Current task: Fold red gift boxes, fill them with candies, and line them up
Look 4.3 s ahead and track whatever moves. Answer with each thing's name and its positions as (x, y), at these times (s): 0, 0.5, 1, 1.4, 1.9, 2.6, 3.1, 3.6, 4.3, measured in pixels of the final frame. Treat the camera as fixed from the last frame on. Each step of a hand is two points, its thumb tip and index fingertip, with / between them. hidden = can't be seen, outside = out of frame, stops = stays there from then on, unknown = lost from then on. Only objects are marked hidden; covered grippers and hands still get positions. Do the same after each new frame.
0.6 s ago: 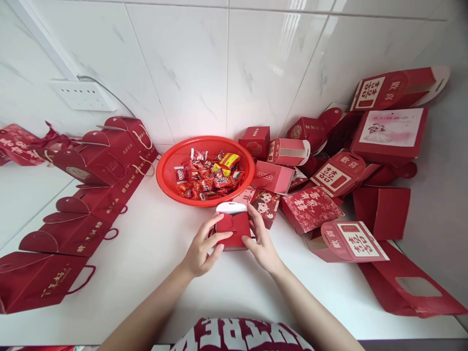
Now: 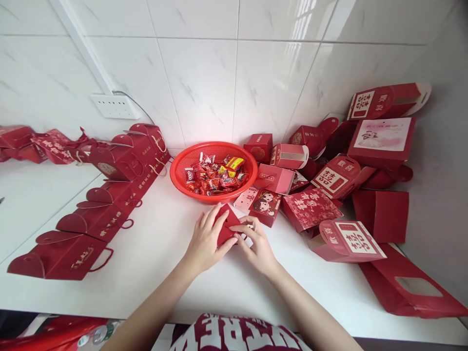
small red gift box with cord handles: (227, 226) (213, 229) (206, 233) (207, 232) (183, 226) (172, 211) (81, 174) (101, 183) (98, 183)
left hand: (232, 236)/(230, 211) (214, 226)/(212, 207) (196, 229)/(205, 213) (205, 224)/(196, 205) (186, 226)/(186, 203) (179, 213)/(175, 197) (77, 162)/(53, 152) (106, 172)/(85, 165) (104, 169)/(78, 161)
right hand: (238, 235)/(231, 229) (231, 256)/(219, 253) (250, 237)/(241, 234) stops

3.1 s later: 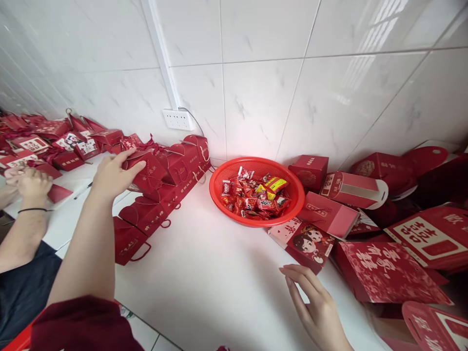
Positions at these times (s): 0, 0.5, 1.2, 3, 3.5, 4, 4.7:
small red gift box with cord handles: (146, 171) (156, 179) (155, 180) hidden (152, 177) stops
red gift box with round gold emblem: (380, 173) (380, 173) (380, 173) (380, 173) (380, 173) (380, 173) (383, 159)
left hand: (145, 162)/(132, 151) (162, 171)/(149, 163) (161, 169)/(145, 159) unknown
right hand: (292, 283)/(281, 274) (291, 281)/(280, 273) (291, 279)/(280, 271) (401, 309)/(386, 295) outside (414, 190)/(403, 190) (392, 182)/(392, 171)

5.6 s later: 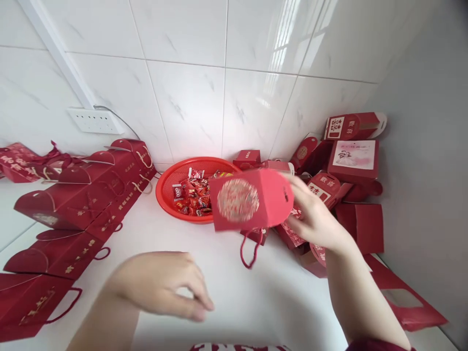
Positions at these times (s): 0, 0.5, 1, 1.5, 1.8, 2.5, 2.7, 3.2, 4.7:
red gift box with round gold emblem: (249, 200) (226, 261) (236, 278) (226, 276) (214, 263) (215, 267) (221, 272) (225, 260) (237, 262)
right hand: (283, 207)/(265, 184) (232, 241)/(221, 246) (227, 231)/(225, 232) (238, 225)/(226, 241) (240, 239)/(235, 222) (241, 258)/(251, 267) (242, 267)/(242, 272) (232, 272)/(229, 260) (252, 273)/(250, 281)

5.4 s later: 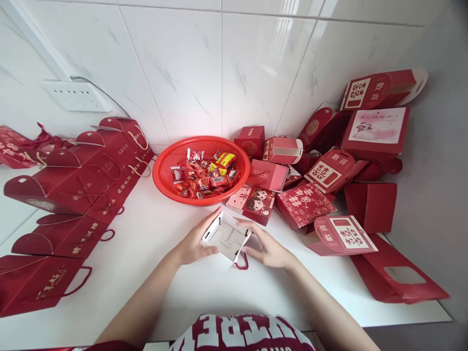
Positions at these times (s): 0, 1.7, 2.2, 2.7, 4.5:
red gift box with round gold emblem: (227, 238) (222, 226) stops
right hand: (244, 249)/(238, 226) (236, 222)/(232, 205) (242, 218)/(229, 204) (243, 224)/(241, 207) (271, 183)/(258, 176)

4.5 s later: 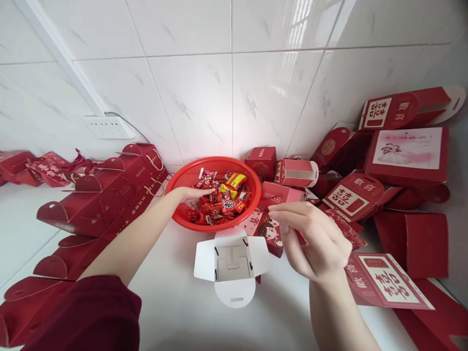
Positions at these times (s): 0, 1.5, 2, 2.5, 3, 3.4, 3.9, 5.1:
red candy packet with white patterned ends: (205, 178) (204, 180) (228, 213) (224, 216) (221, 215) (224, 214) (234, 232) (237, 274)
right hand: (286, 223)/(271, 219) (278, 221)/(264, 218) (235, 213)/(232, 213) (228, 222)/(228, 218) (233, 219)/(230, 212) (235, 216)/(234, 217) (241, 221)/(242, 225) (230, 258)/(237, 269)

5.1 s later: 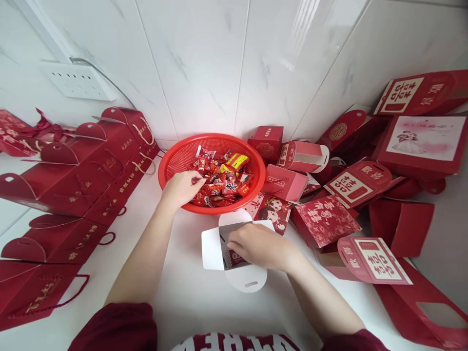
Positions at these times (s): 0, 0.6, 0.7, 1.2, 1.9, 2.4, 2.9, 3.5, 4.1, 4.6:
gold and red wrapped candy: hidden hidden hidden hidden hidden hidden hidden (220, 176) (238, 189) (240, 187)
left hand: (205, 179)/(203, 182) (200, 177)/(200, 180) (200, 178)/(200, 181) (198, 173)/(195, 166) (201, 176)/(197, 171) (202, 176)/(197, 170) (203, 177)/(199, 171) (213, 174)/(212, 169) (232, 185)/(226, 191) (234, 184)/(229, 187)
right hand: (232, 241)/(238, 251) (234, 204)/(231, 212) (232, 203)/(226, 210) (226, 167)/(216, 169) (238, 180)/(222, 173) (232, 170)/(220, 160) (222, 193)/(228, 192) (222, 184)/(223, 181) (250, 185)/(248, 188) (252, 183)/(251, 187)

